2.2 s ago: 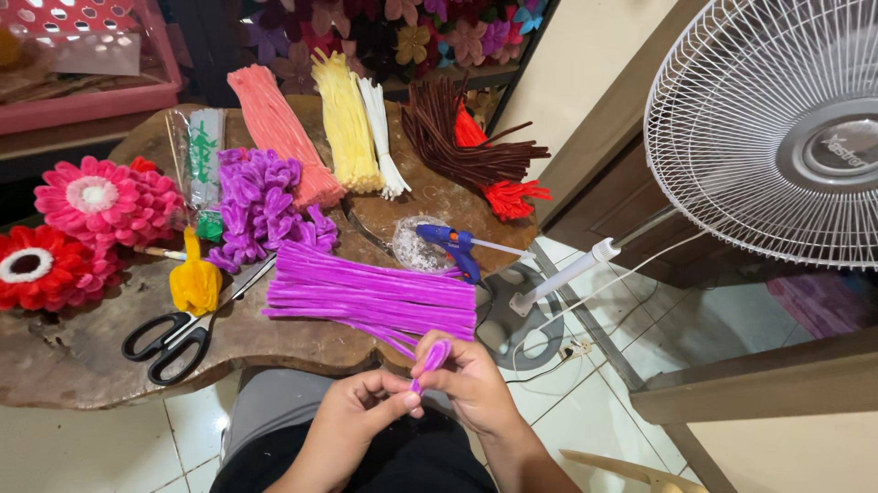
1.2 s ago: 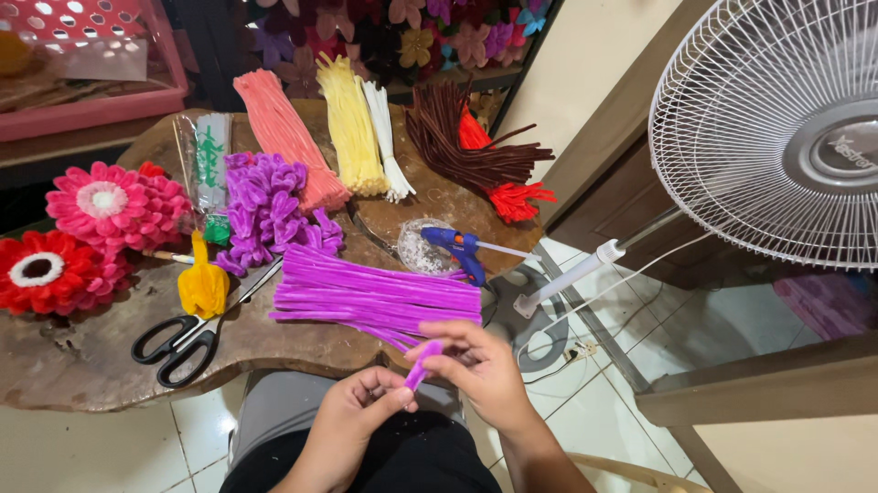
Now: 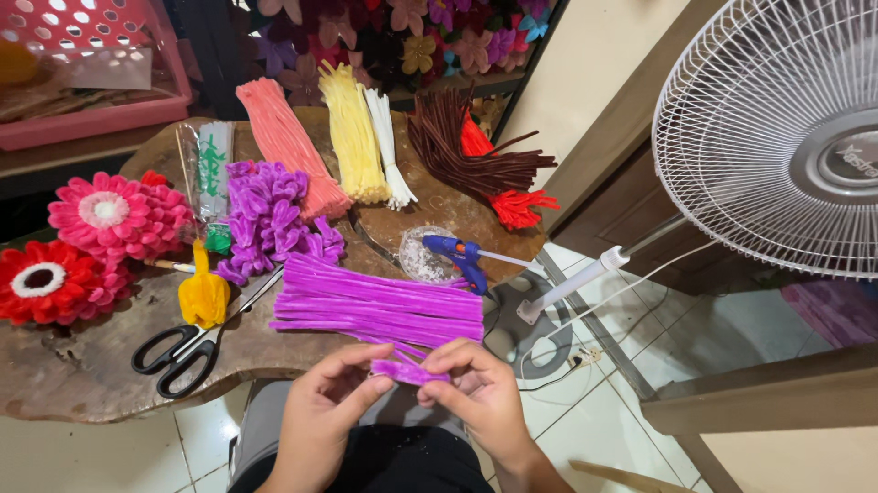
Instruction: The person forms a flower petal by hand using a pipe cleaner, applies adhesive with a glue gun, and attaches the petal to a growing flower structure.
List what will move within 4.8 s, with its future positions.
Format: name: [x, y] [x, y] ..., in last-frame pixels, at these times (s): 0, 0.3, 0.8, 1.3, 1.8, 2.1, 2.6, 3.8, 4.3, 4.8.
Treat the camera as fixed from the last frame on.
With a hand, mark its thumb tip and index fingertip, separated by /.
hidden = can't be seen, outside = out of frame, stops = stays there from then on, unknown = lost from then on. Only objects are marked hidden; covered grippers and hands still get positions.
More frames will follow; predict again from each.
folded purple pipe cleaner petal: [409, 371] [420, 369] [432, 367] [420, 375] [406, 365] [377, 374] [390, 373] [458, 387] [460, 388] [438, 381]
blue hot glue gun: [460, 256] [460, 256] [460, 256] [460, 256] [460, 256] [460, 256] [489, 239] [560, 318] [558, 321] [522, 244]
left hand: [390, 382]/[388, 351] [361, 360]/[365, 349] [384, 384]/[399, 397] [410, 373]/[413, 363] [390, 362]/[397, 347] [358, 361]/[371, 357] [373, 366]/[389, 346] [451, 374]/[450, 350] [455, 377]/[450, 353] [431, 369]/[434, 352]
right hand: [425, 386]/[430, 372] [438, 383]/[444, 372] [443, 381]/[452, 373] [435, 393]/[443, 376] [409, 392]/[422, 371] [477, 288]/[500, 268] [501, 240]/[488, 233] [596, 342]/[578, 306] [596, 341]/[576, 311] [535, 256]/[543, 239]

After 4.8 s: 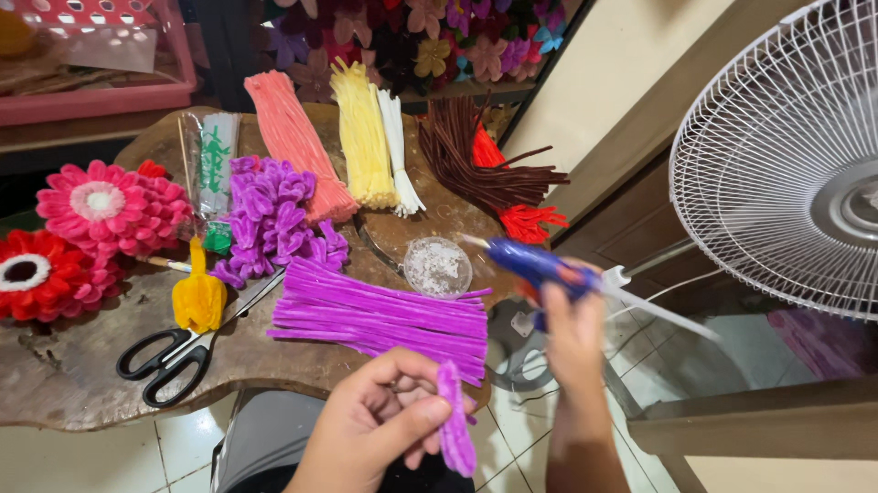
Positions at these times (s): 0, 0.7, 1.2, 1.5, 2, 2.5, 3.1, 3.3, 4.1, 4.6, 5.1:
folded purple pipe cleaner petal: [454, 418] [427, 403] [436, 397] [434, 403] [441, 413] [445, 414] [448, 411] [451, 420] [437, 418] [447, 417] [448, 428]
blue hot glue gun: [540, 271] [471, 268] stops
left hand: [447, 405]/[450, 386] [417, 389]/[417, 376] [424, 380]/[437, 366] [425, 382]/[431, 379] [440, 408]/[434, 400] [444, 414]/[447, 404] [442, 414]/[444, 409] [447, 418]/[450, 418] [451, 426]/[452, 431] [457, 425]/[477, 442] [458, 434]/[475, 464]
right hand: [552, 284]/[559, 266] [468, 281]/[476, 259] [454, 444]/[462, 404] [442, 453]/[441, 435] [468, 425]/[460, 405] [456, 408]/[460, 396] [452, 400]/[442, 384] [456, 400]/[447, 394] [445, 400]/[438, 403] [462, 395]/[450, 404] [457, 404]/[449, 416]

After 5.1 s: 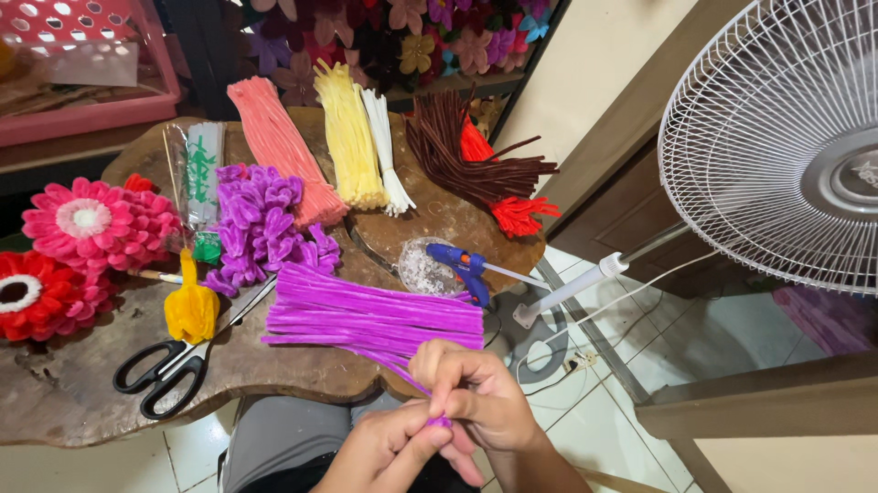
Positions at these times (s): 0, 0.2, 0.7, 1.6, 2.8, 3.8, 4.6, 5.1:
folded purple pipe cleaner petal: [439, 422] [433, 406] [431, 400] [429, 438] [403, 386] [419, 356] [467, 398] [444, 386]
blue hot glue gun: [462, 264] [462, 264] [462, 264] [462, 264] [462, 264] [541, 293] [571, 329] [501, 244]
left hand: [449, 426]/[469, 455] [442, 419]/[461, 445] [422, 408]/[421, 417] [433, 411]/[436, 416] [388, 363]/[390, 360] [404, 344]/[411, 330] [448, 380]/[449, 354] [426, 369]/[423, 353]
right hand: [445, 397]/[439, 410] [462, 377]/[408, 362] [427, 394]/[426, 393] [440, 392]/[423, 390] [404, 450]/[417, 410] [568, 300]/[549, 299] [613, 344]/[558, 314] [510, 250]/[501, 239]

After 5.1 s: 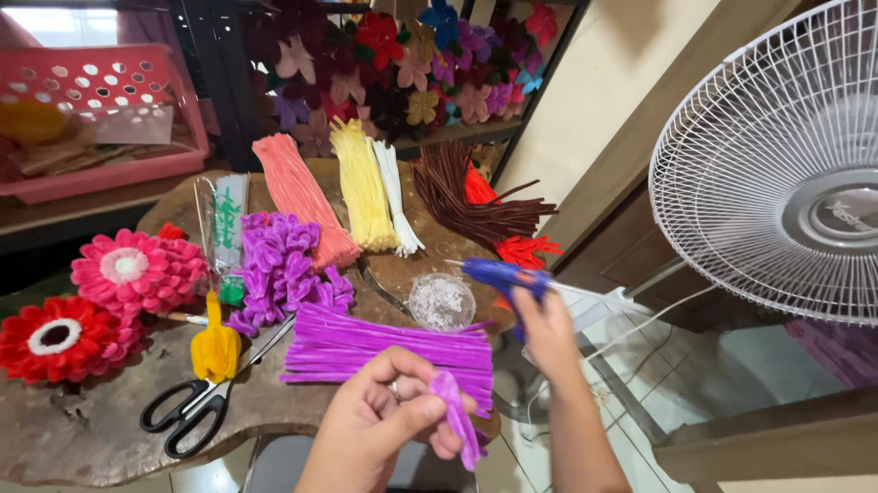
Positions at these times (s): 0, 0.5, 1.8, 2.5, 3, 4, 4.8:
folded purple pipe cleaner petal: [457, 418] [430, 392] [456, 414] [463, 424] [466, 425] [442, 394] [453, 390]
blue hot glue gun: [508, 281] [470, 291] [481, 280] stops
left hand: [440, 401]/[437, 386] [413, 383]/[421, 363] [450, 414]/[454, 407] [461, 425]/[470, 415] [463, 421]/[470, 426] [440, 410]/[438, 398] [448, 421]/[459, 375]
right hand: [516, 287]/[507, 275] [468, 305]/[474, 298] [462, 439]/[475, 417] [473, 435]/[491, 405] [465, 421]/[471, 407] [441, 397]/[444, 381] [474, 401]/[477, 392]

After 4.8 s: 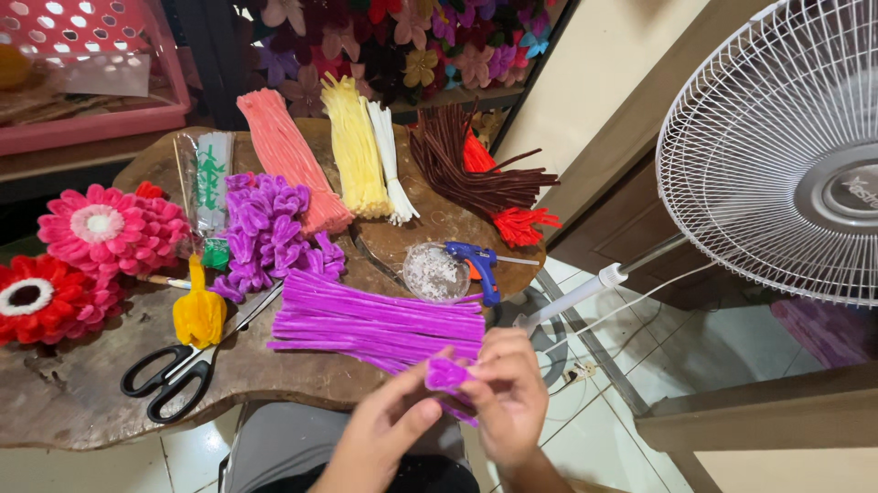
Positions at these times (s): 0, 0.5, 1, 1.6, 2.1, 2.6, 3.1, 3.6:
folded purple pipe cleaner petal: [446, 374] [414, 384] [411, 404] [368, 389] [418, 412] [426, 397] stops
left hand: [440, 406]/[452, 358] [433, 379]/[472, 352] [433, 398]/[463, 351] [395, 382]/[440, 354] [447, 428]/[432, 472] [424, 409]/[434, 437] [420, 414]/[427, 444] [421, 411]/[424, 438]
right hand: [467, 386]/[470, 377] [445, 400]/[447, 392] [443, 401]/[446, 400] [502, 355]/[479, 337] [469, 378]/[438, 371] [444, 389]/[443, 378] [434, 403]/[442, 389] [434, 394]/[436, 386]

